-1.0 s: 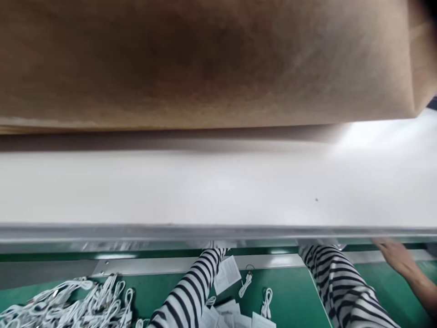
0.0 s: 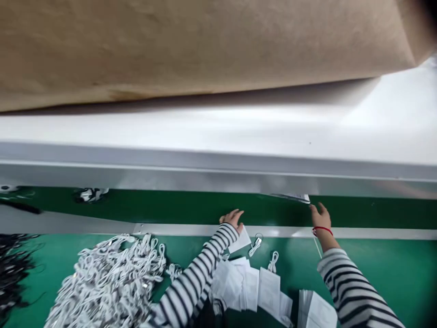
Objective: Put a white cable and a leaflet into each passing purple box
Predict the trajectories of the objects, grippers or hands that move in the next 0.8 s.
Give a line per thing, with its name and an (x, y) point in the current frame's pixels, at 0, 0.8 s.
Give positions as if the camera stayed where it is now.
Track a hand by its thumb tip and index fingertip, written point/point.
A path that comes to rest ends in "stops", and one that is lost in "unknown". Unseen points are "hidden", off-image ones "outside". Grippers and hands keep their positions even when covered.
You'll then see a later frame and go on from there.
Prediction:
white folded leaflet: (240, 240) (239, 230)
left hand: (241, 225)/(242, 212) (174, 285)/(181, 275)
right hand: (312, 202)/(318, 199) (249, 232)/(250, 233)

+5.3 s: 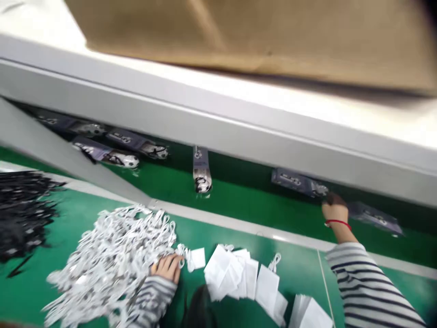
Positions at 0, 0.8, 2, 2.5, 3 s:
white folded leaflet: (218, 266) (221, 264) (236, 186) hidden hidden
purple product box: (201, 168) (201, 168) (223, 184) hidden hidden
left hand: (176, 264)/(183, 257) (177, 261)/(181, 260) (226, 186)/(227, 183) unknown

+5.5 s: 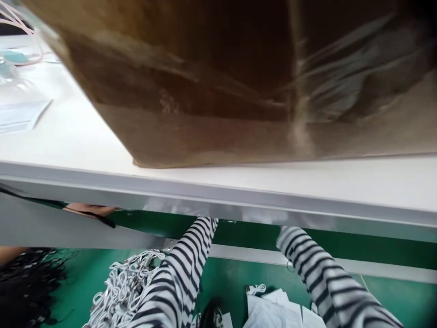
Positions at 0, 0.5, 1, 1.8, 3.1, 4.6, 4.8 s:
purple product box: hidden hidden (225, 212) (234, 207) stops
white folded leaflet: hidden hidden outside outside (272, 322) hidden hidden

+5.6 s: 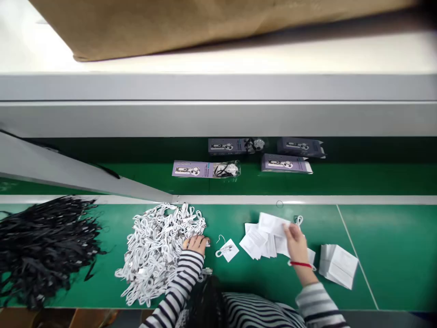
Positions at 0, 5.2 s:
purple product box: (203, 169) (282, 159)
left hand: (202, 245)/(209, 239) (266, 155)/(270, 146)

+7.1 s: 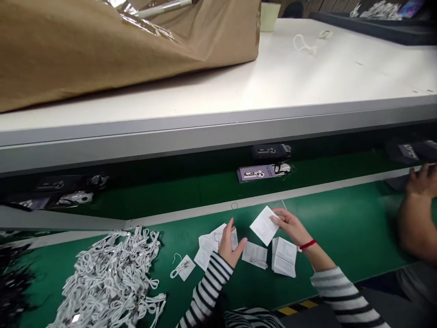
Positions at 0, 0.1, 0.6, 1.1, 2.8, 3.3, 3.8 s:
white folded leaflet: (265, 225) (277, 201) hidden hidden hidden hidden hidden
white folded leaflet: hidden hidden (231, 245) (231, 245) (212, 272) (204, 298) outside
coiled white cable: hidden hidden hidden hidden (169, 296) (179, 298) (192, 300)
left hand: (241, 240)/(232, 221) (245, 239)/(239, 222) (183, 283)/(180, 272) (187, 283)/(184, 269) (162, 303)/(173, 290) unknown
right hand: (274, 216)/(269, 211) (287, 197)/(290, 191) (285, 170)/(286, 169) (251, 244)/(250, 226) (220, 272)/(223, 264) (210, 299)/(215, 292) (197, 292)/(202, 297)

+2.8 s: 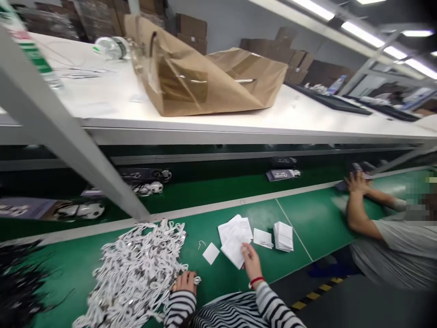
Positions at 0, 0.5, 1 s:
white folded leaflet: (235, 251) (228, 277) (248, 293)
coiled white cable: (195, 281) (208, 277) (222, 273)
right hand: (243, 247)/(241, 246) (234, 276)/(236, 272) (228, 264)/(230, 271)

